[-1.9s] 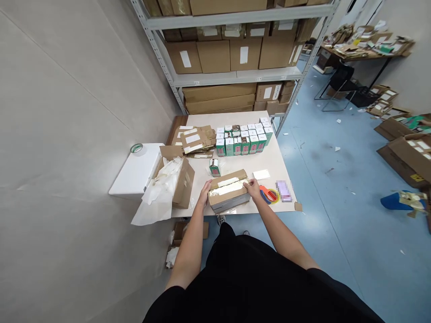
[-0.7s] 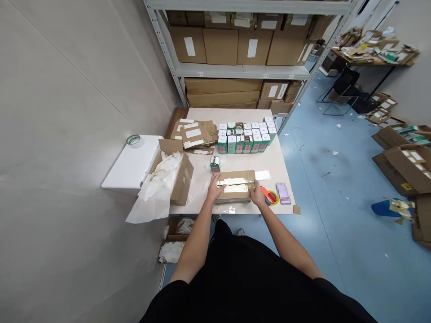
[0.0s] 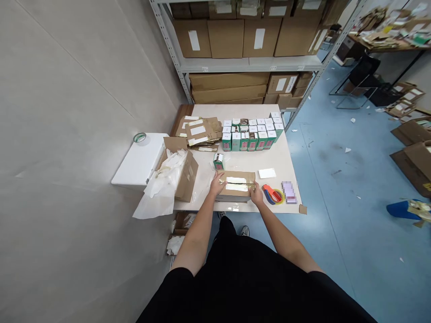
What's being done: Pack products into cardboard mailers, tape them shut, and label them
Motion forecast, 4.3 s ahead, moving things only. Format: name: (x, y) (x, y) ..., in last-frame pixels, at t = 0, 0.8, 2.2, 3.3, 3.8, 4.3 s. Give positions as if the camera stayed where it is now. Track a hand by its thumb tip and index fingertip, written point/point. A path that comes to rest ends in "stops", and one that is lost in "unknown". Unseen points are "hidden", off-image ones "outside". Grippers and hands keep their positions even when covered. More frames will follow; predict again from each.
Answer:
orange and blue tape dispenser: (273, 195) (273, 195) (265, 182) (252, 184) (247, 185) (250, 183)
left hand: (226, 183)/(224, 174) (233, 179)/(230, 172) (231, 179)/(230, 173) (250, 187)/(254, 189) (235, 166)/(234, 165) (225, 167)/(222, 167)
right hand: (250, 188)/(253, 182) (261, 186)/(265, 178) (264, 188)/(265, 183) (247, 190)/(248, 188) (249, 191)/(249, 184) (250, 186)/(254, 184)

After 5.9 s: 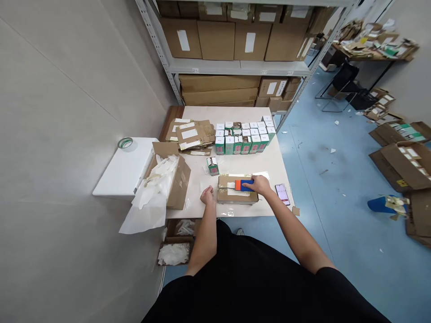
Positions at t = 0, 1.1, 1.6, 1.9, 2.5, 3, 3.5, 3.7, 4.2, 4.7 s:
orange and blue tape dispenser: (245, 185) (250, 182) (253, 185) (254, 187) (277, 189) (277, 189) (276, 189) (271, 189) (271, 196) (273, 199)
left hand: (211, 186)/(209, 188) (215, 188)/(211, 185) (222, 203)/(225, 177) (222, 203)/(225, 179) (221, 202)/(225, 179) (224, 202)/(227, 178) (244, 204)/(250, 178) stops
right hand: (244, 183)/(252, 183) (248, 180)/(257, 180) (250, 184)/(258, 183) (253, 186)/(260, 185) (275, 188)/(283, 188) (274, 188)/(281, 187) (272, 188)/(280, 188) (267, 188)/(275, 189) (268, 195)/(273, 196) (258, 186)/(258, 186)

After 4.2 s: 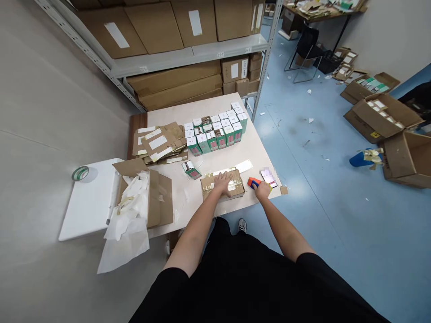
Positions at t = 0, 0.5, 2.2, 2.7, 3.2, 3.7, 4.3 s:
small cardboard mailer box: (222, 185) (222, 185) (219, 176) (224, 185) (227, 191) (224, 187) (216, 192)
left hand: (231, 199)/(232, 174) (231, 197)/(231, 174) (211, 193)/(199, 180) (210, 198)/(203, 183) (222, 195)/(223, 187) (216, 199)/(213, 196) (211, 209)/(210, 212)
right hand: (254, 184)/(259, 184) (241, 179)/(242, 178) (246, 181)/(245, 175) (242, 183)/(246, 175) (238, 202)/(236, 189) (235, 195)/(235, 187) (226, 192)/(223, 177)

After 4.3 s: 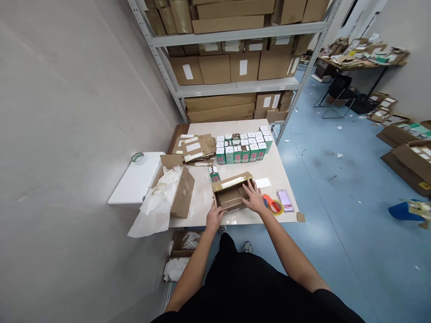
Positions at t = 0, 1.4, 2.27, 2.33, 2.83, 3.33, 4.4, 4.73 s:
small cardboard mailer box: (234, 193) (203, 222) (203, 219) (204, 217) (216, 212) (240, 199) (241, 190) (237, 191)
large white packing paper sheet: (151, 215) (160, 213) (165, 201) (168, 199) (214, 207) hidden (224, 183) (228, 187)
left hand: (225, 211)/(223, 213) (194, 246)/(193, 247) (193, 242)/(192, 243) (194, 241)/(193, 242) (205, 228)/(205, 229) (230, 218)/(228, 218) (226, 205)/(226, 204) (223, 205)/(223, 205)
right hand: (242, 198)/(242, 184) (162, 203)/(160, 184) (167, 181)/(162, 178) (171, 179)/(164, 176) (221, 189)/(214, 187) unknown

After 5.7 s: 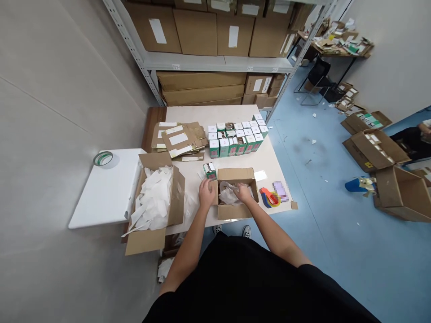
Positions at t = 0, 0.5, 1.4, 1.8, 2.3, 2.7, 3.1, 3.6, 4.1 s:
small cardboard mailer box: (236, 192) (236, 192) (236, 192) (236, 192) (236, 193) (238, 190) (230, 191) (209, 205) (209, 205)
green and white product carton: (209, 170) (208, 172) (215, 166) (237, 181) (235, 190) (234, 189) (208, 204) stops
left hand: (212, 187)/(212, 179) (207, 173)/(199, 166) (199, 165)/(193, 157) (223, 179)/(222, 174) (230, 203)/(224, 189) (228, 207)/(227, 199) (225, 212)/(225, 209) (209, 228)/(209, 227) (205, 228)/(207, 227)
right hand: (234, 191)/(233, 187) (208, 167)/(208, 165) (227, 163)/(225, 160) (251, 178)/(250, 174) unknown

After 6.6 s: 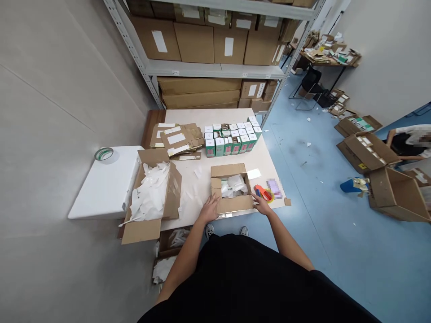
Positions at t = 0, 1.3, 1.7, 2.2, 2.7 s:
left hand: (218, 215)/(220, 197) (210, 167)/(209, 167) (216, 182)/(208, 175) (221, 183)/(213, 178) (221, 184)/(215, 177)

